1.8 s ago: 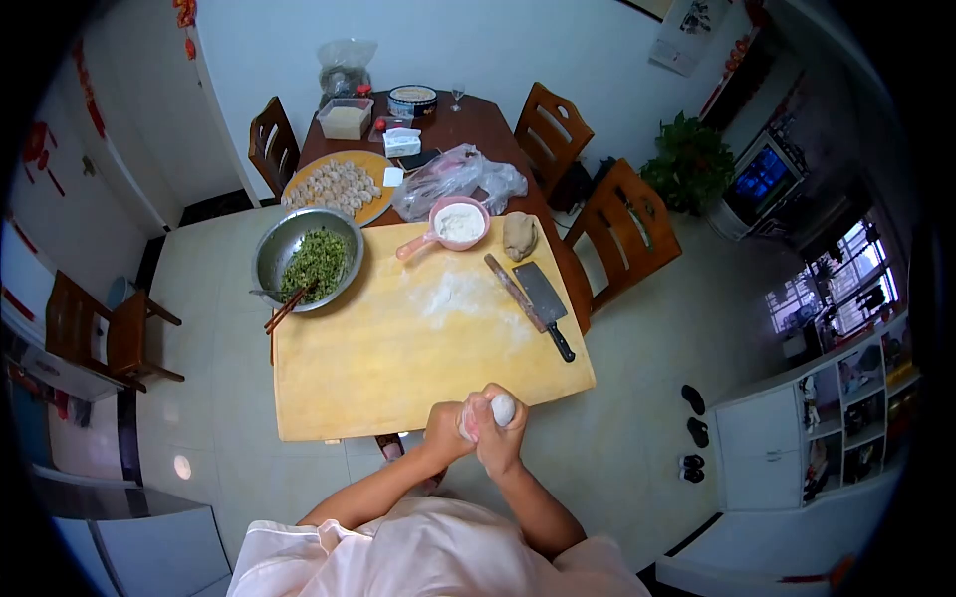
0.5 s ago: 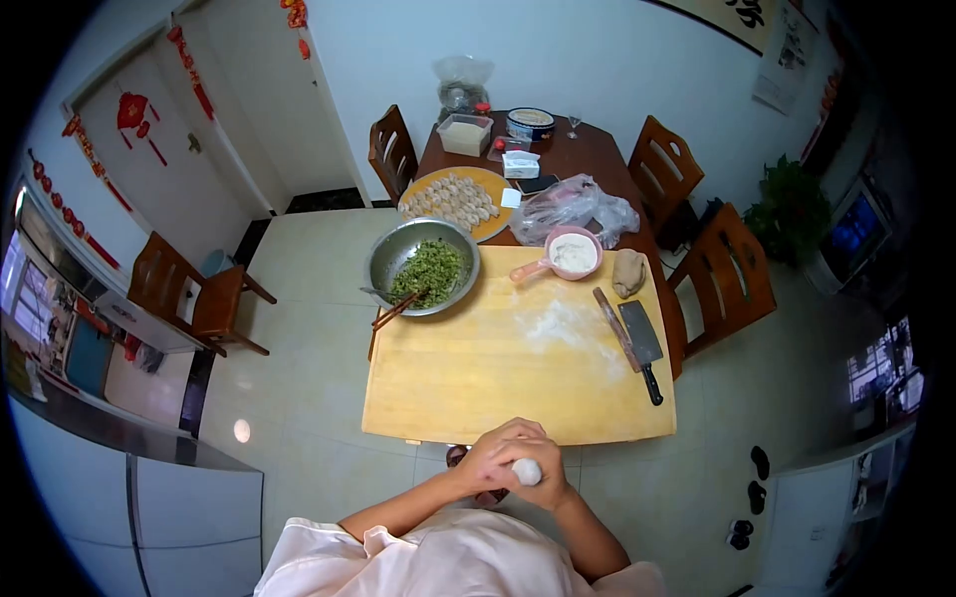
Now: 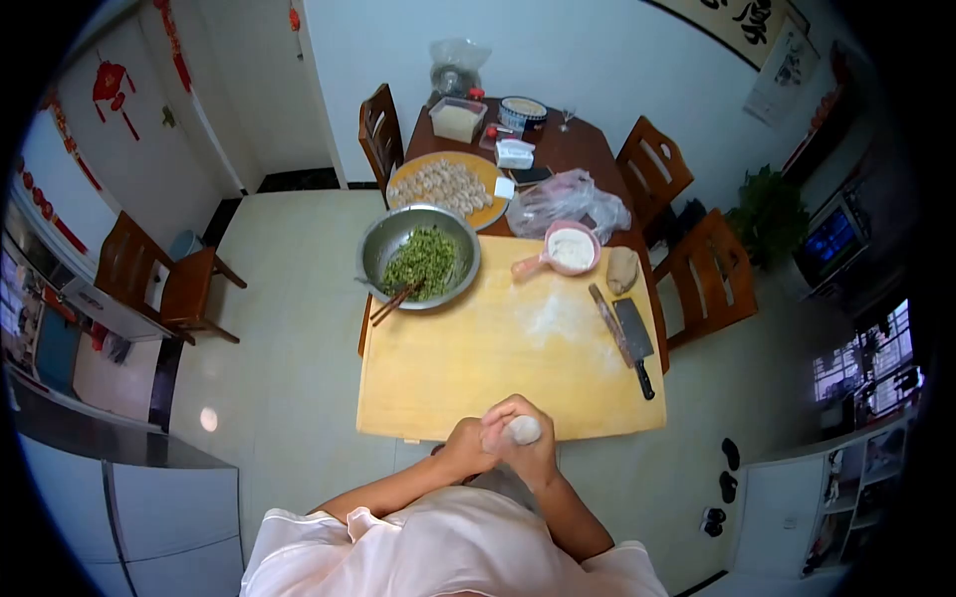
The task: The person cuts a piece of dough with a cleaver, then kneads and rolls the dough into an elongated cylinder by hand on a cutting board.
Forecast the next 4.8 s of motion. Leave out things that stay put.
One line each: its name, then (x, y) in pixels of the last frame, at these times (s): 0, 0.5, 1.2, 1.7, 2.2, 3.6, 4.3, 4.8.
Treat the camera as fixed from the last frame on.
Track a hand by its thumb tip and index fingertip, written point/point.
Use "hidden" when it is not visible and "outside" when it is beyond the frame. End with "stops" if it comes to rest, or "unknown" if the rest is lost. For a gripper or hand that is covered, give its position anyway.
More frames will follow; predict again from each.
elongated dough log: (520, 431) (513, 419) (566, 370) (627, 347) (627, 367) (510, 375) (502, 381) (501, 391)
left hand: (515, 437)/(515, 427) (511, 422)/(511, 410) (552, 392)/(553, 376) (592, 394)/(590, 383) (583, 415)/(582, 408) (515, 376)/(516, 346) (493, 387)/(490, 356) (475, 401)/(475, 366)
right hand: (485, 429)/(492, 421) (471, 409)/(477, 402) (536, 343)/(541, 333) (617, 317)/(621, 308) (644, 320)/(645, 320) (512, 369)/(521, 343) (530, 393)/(540, 363) (539, 407)/(547, 380)

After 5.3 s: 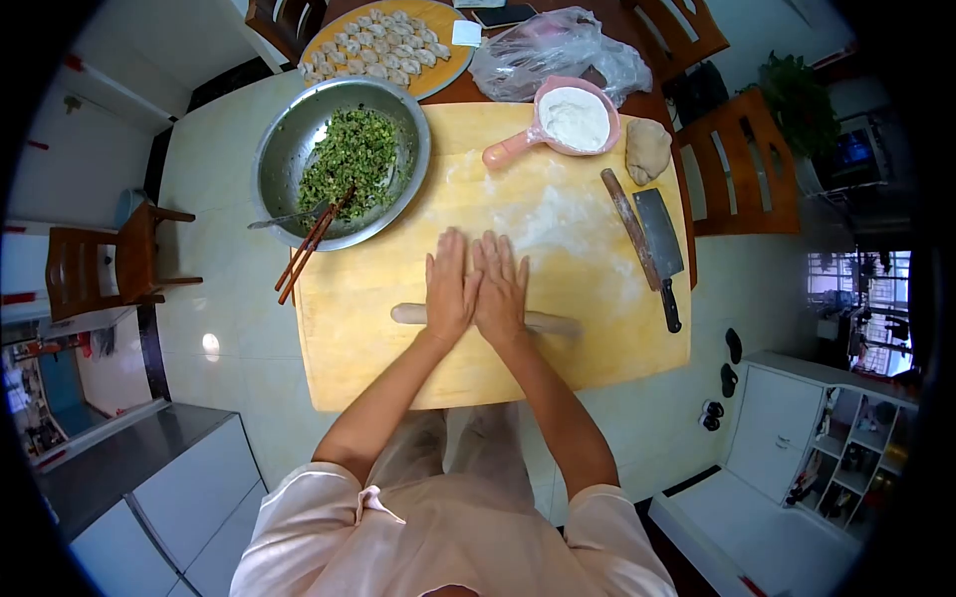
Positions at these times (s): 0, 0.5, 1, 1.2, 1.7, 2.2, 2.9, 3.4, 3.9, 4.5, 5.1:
elongated dough log: (485, 316) (491, 317) (496, 325) (499, 342) (504, 344) (501, 355) (491, 364) (480, 353) (494, 329) (494, 321) (490, 360)
left hand: (481, 274)/(459, 236) (479, 282)/(473, 245) (468, 301)/(457, 261) (531, 371)/(529, 325) (527, 367)/(522, 320) (499, 385)/(501, 341) (473, 369)/(461, 326) (447, 344)/(435, 301) (522, 314)/(514, 270) (489, 296)/(480, 257) (458, 374)/(450, 333)
right hand: (471, 287)/(476, 252) (495, 280)/(510, 244) (525, 305)/(540, 268) (523, 339)/(534, 304) (539, 341)/(550, 304) (547, 357)/(557, 321) (457, 360)/(456, 325) (475, 340)/(479, 302) (504, 293)/(511, 263) (533, 293)/(545, 255) (553, 356)/(563, 325)

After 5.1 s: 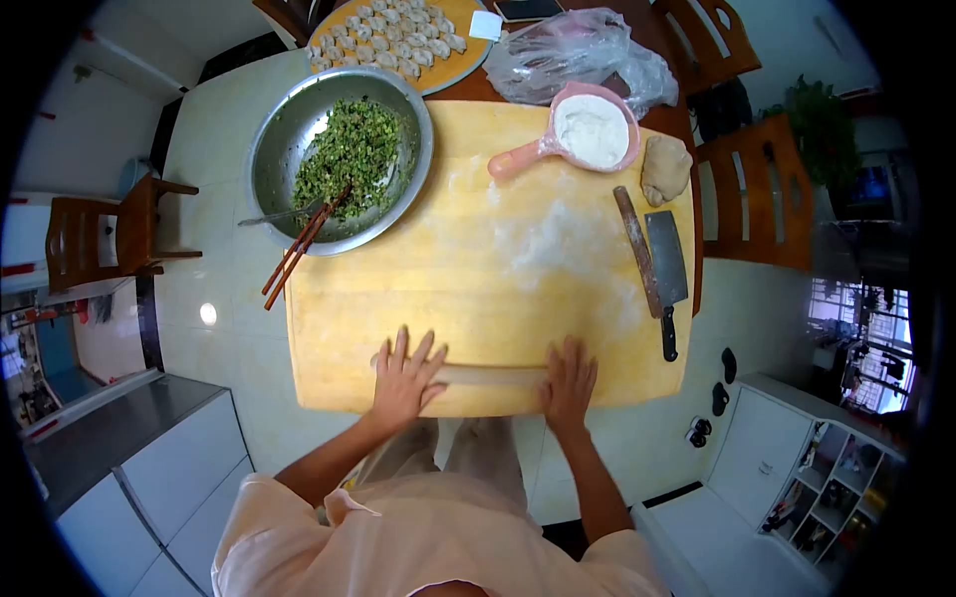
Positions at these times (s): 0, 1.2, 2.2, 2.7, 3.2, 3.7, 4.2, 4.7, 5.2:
elongated dough log: (478, 376) (483, 344) (502, 349) (502, 347) (489, 367) (476, 371) (492, 349) (500, 355) (500, 340)
left hand: (444, 387)/(439, 346) (453, 352)/(449, 309) (530, 370)/(535, 325) (503, 356)/(498, 311) (463, 382)/(462, 344) (443, 385)/(441, 346) (523, 351)/(521, 306) (503, 348)/(506, 310) (489, 318)/(476, 274)
right hand: (543, 377)/(556, 347) (502, 337)/(519, 302) (538, 344)/(554, 311) (564, 337)/(579, 303) (512, 387)/(524, 348) (469, 375)/(475, 339) (497, 340)/(507, 308) (521, 351)/(533, 314) (559, 326)/(577, 290)

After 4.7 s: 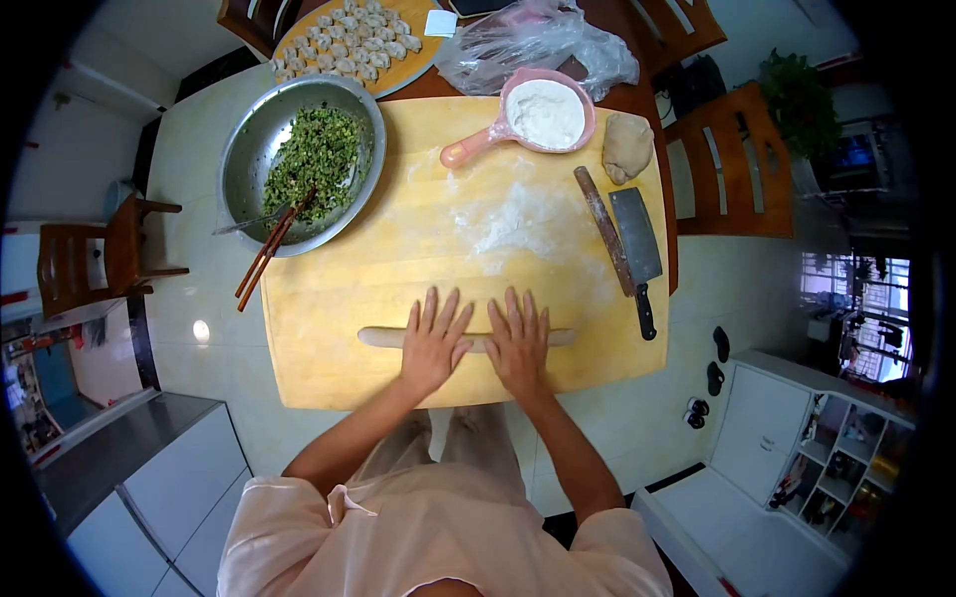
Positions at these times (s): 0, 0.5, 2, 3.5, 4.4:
elongated dough log: (468, 342) (466, 327) (451, 356) (463, 287) (472, 350)
left hand: (471, 335)/(469, 297) (453, 306)/(436, 263) (414, 371)/(404, 332) (453, 268)/(438, 226) (486, 420)/(482, 367)
right hand: (489, 337)/(498, 300) (526, 310)/(540, 272) (423, 355)/(417, 320) (528, 264)/(541, 227) (474, 397)/(474, 356)

